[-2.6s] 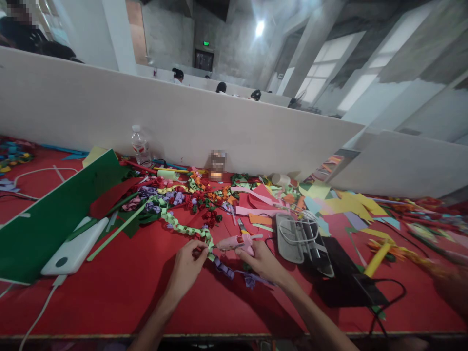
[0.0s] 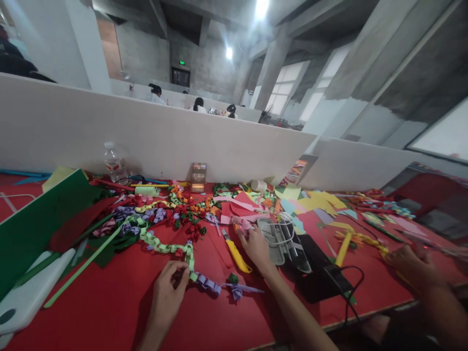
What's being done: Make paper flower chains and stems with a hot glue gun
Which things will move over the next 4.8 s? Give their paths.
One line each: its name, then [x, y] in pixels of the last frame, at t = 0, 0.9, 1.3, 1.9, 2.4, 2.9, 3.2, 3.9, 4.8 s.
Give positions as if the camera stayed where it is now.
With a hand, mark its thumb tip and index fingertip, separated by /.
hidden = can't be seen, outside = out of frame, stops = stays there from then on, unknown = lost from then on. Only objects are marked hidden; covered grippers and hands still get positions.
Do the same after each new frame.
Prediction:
green and purple paper chain: [173, 250] [172, 247] [165, 249] [154, 252] [154, 251] [153, 251] stops
small red paper flower: hidden hidden hidden hidden [205, 240] [202, 246] [195, 251] [192, 254] [191, 255]
left hand: [188, 268]/[189, 270] [156, 246]/[166, 235] [128, 244]/[143, 241] [183, 269]/[193, 253] [187, 260]/[188, 262] stops
right hand: [240, 230]/[244, 235] [202, 280]/[206, 270] [204, 276]/[201, 272] [199, 238]/[193, 234] [204, 237]/[204, 236] [203, 245]/[201, 243] [197, 253]/[194, 246] [196, 259]/[189, 251] [193, 257]/[188, 251]

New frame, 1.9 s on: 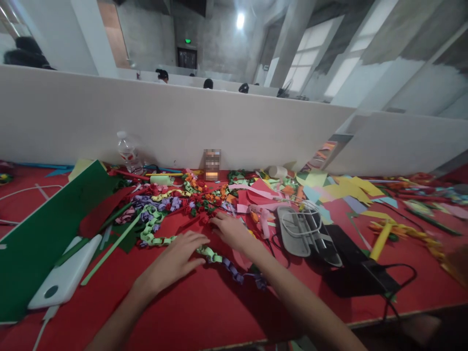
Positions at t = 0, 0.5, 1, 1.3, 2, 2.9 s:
small red paper flower: hidden [224, 231] [220, 236] [214, 241] [211, 244] [210, 244]
left hand: [203, 258]/[212, 243] [206, 249]/[207, 252] [205, 249]/[205, 252] stops
right hand: [216, 228]/[210, 224] [223, 227]/[222, 226] [221, 236]/[219, 232] [216, 244]/[212, 235] [215, 249]/[208, 240] [212, 247]/[206, 241]

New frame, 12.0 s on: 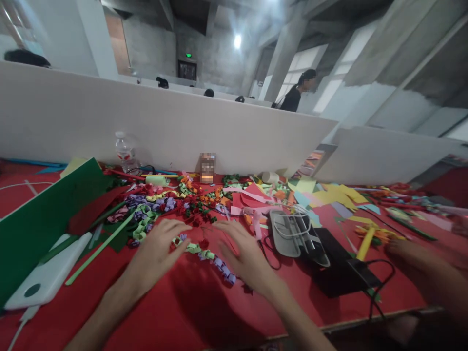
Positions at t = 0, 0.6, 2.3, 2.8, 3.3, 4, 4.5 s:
green and purple paper chain: [189, 247] [165, 241] [178, 242] stops
left hand: [185, 238]/[190, 228] [200, 245]/[201, 248] unknown

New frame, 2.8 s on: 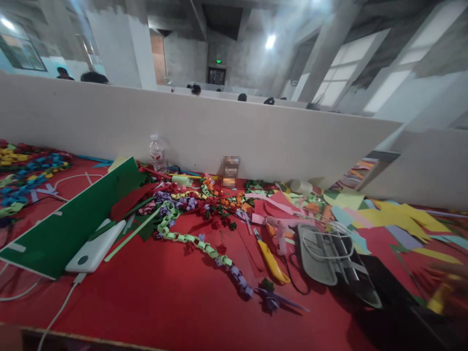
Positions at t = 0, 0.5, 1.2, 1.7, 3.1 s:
green and purple paper chain: [196, 242] [196, 242] [196, 242] [196, 242] [199, 205]

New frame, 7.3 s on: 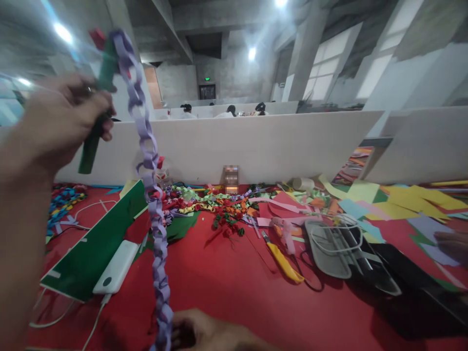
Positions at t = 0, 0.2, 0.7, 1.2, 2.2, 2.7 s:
purple paper chain with dark green stem: [150, 175] [174, 228] [195, 247] [203, 251] [204, 249] [207, 254]
right hand: outside/[156, 340] [239, 299]/[231, 294] [259, 300]/[249, 278] [270, 309]/[258, 282] [275, 242]/[281, 249] [280, 233]/[289, 244]

